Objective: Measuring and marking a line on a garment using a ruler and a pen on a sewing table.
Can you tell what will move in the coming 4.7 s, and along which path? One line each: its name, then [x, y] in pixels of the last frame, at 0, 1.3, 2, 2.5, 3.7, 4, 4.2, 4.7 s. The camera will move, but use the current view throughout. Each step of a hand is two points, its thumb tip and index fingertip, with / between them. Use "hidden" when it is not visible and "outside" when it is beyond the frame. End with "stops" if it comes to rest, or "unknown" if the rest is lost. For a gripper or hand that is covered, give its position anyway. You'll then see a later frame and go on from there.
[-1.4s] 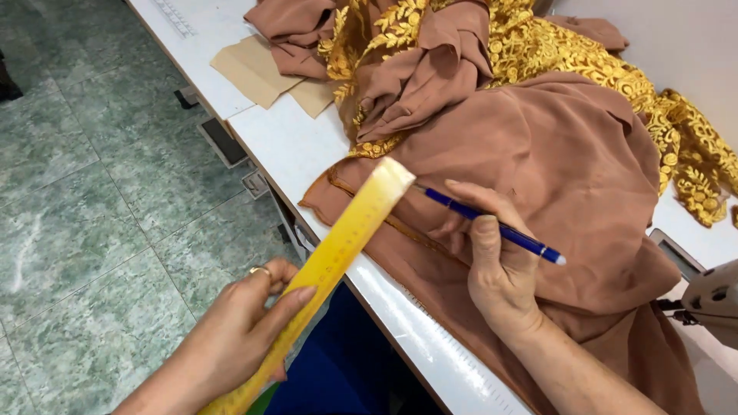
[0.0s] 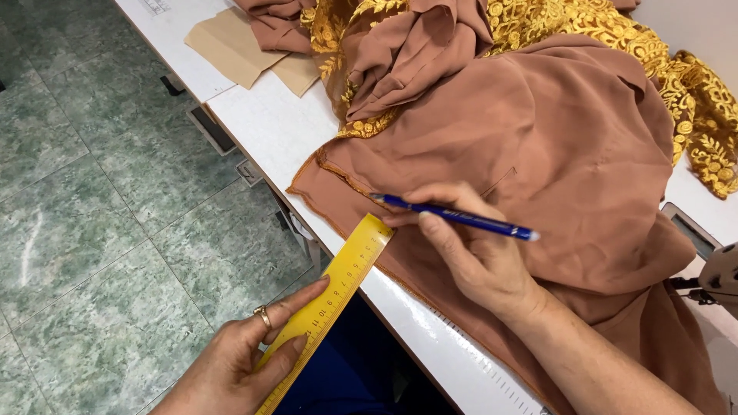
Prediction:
yellow ruler: [314, 320] [311, 307] [311, 306] [312, 305] [314, 304] [315, 304] [315, 304] [306, 299]
blue pen: [454, 216] [470, 204] [469, 204] [463, 204] [459, 215] [460, 214] [463, 214] [458, 208]
left hand: [303, 340]/[325, 282] [336, 308]/[349, 249] [335, 307]/[347, 250] [336, 307]/[349, 251] [337, 306]/[349, 250] [338, 307]/[351, 249] [339, 307]/[350, 250] [331, 303]/[343, 246]
right hand: [425, 220]/[410, 199] [429, 204]/[422, 198] [432, 208]/[422, 215] [431, 213]/[418, 222] [423, 226]/[414, 233] [425, 226]/[415, 233] [427, 222]/[416, 230] [425, 210]/[414, 213]

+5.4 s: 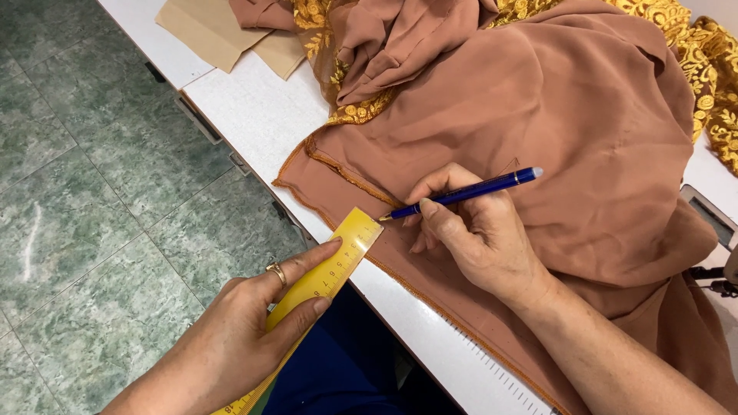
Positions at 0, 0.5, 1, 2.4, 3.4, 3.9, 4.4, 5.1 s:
yellow ruler: [299, 300] [299, 298] [298, 299] [286, 291] [284, 292] [282, 291] [274, 285] [274, 282]
blue pen: [461, 195] [464, 194] [458, 204] [452, 196] [449, 203] [443, 206] [457, 199] [428, 165]
left hand: [325, 305]/[336, 242] [324, 303]/[337, 242] [324, 303]/[337, 241] [312, 295]/[325, 232] [310, 295]/[324, 232] [307, 295]/[321, 233] [298, 287]/[313, 225] [299, 283]/[318, 221]
right hand: [426, 201]/[413, 205] [429, 202]/[415, 207] [422, 215]/[410, 221] [413, 206]/[402, 202] [410, 216]/[399, 212] [403, 219]/[394, 214] [418, 207]/[408, 209] [384, 174]/[381, 180]

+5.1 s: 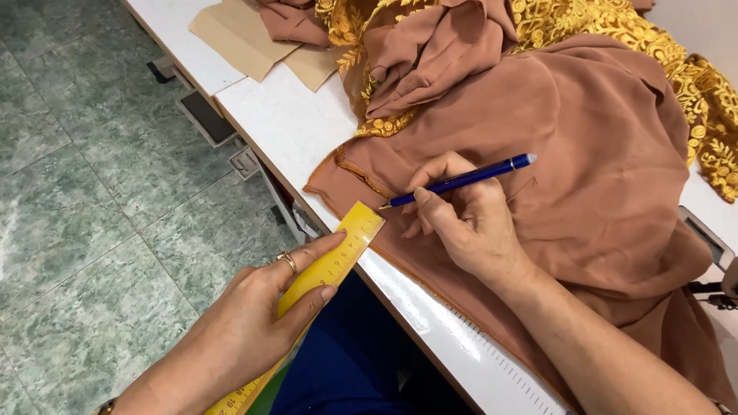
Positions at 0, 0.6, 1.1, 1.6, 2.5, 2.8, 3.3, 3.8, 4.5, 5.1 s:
yellow ruler: [304, 288] [304, 285] [302, 284] [301, 284] [302, 283] [291, 276] stops
blue pen: [458, 182] [458, 184] [455, 181] [456, 187] [456, 185] [452, 182] [448, 183] [448, 183] [450, 184] [441, 190]
left hand: [329, 290]/[346, 230] [330, 287]/[342, 229] [330, 287]/[341, 230] [329, 289]/[340, 230] [330, 289]/[341, 230] [315, 282]/[329, 227] stops
right hand: [416, 189]/[412, 194] [420, 191]/[411, 198] [420, 193]/[411, 199] [415, 198]/[410, 207] [422, 202]/[411, 206] [410, 189]/[406, 192] [407, 190]/[403, 193] [407, 190]/[405, 193] [410, 193]/[405, 199] [400, 201]/[396, 206]

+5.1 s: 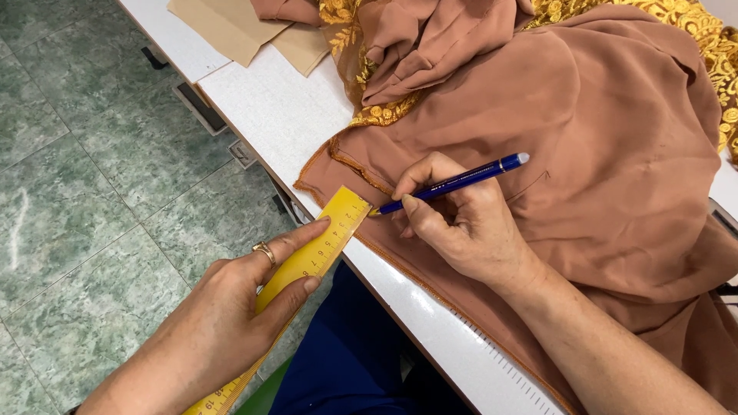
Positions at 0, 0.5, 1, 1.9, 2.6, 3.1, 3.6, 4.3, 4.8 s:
yellow ruler: [286, 277] [275, 272] [267, 268] [267, 268] [269, 268] [268, 266] [266, 268] [255, 262] [253, 260]
blue pen: [449, 186] [450, 180] [446, 182] [444, 182] [443, 189] [437, 189] [454, 146] [422, 155] [421, 154]
left hand: [312, 282]/[327, 220] [304, 279]/[321, 216] [297, 274]/[314, 211] [296, 273]/[315, 212] [298, 273]/[316, 211] [298, 271]/[316, 209] [296, 272]/[317, 209] [284, 266]/[306, 204] [284, 265]/[303, 203]
right hand: [403, 198]/[399, 203] [404, 188]/[398, 186] [401, 191]/[396, 188] [400, 190]/[394, 188] [397, 202]/[392, 196] [392, 202]/[389, 196] [398, 165]/[392, 161] [379, 165]/[374, 170] [380, 164]/[374, 169]

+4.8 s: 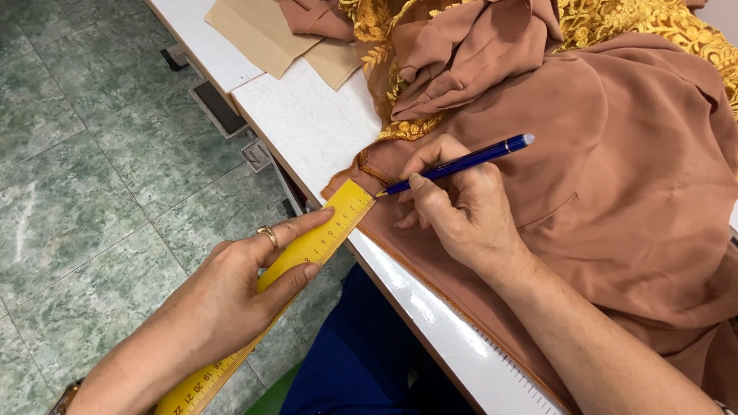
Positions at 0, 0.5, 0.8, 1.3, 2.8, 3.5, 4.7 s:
right hand: [414, 175]/[407, 179] [415, 174]/[407, 179] [415, 176]/[405, 183] [406, 187]/[401, 193] [402, 175]/[400, 177] [401, 174]/[399, 174] [397, 186]/[394, 186]

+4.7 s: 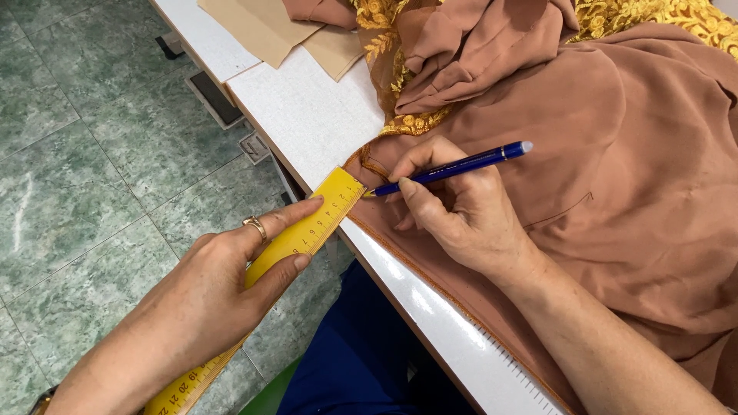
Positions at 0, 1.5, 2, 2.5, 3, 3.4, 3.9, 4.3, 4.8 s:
blue pen: [447, 171] [445, 158] [444, 159] [446, 158] [445, 159] [448, 164] [439, 158] [444, 163] [439, 166]
left hand: [304, 260]/[323, 199] [295, 249]/[310, 191] stops
right hand: [399, 183]/[396, 182] [399, 167]/[393, 162] [399, 166]/[393, 165] [399, 166]/[394, 164] [398, 166]/[393, 164] [397, 170]/[394, 161] [399, 166]/[390, 163] [398, 172]/[391, 170] [396, 176]/[387, 175]

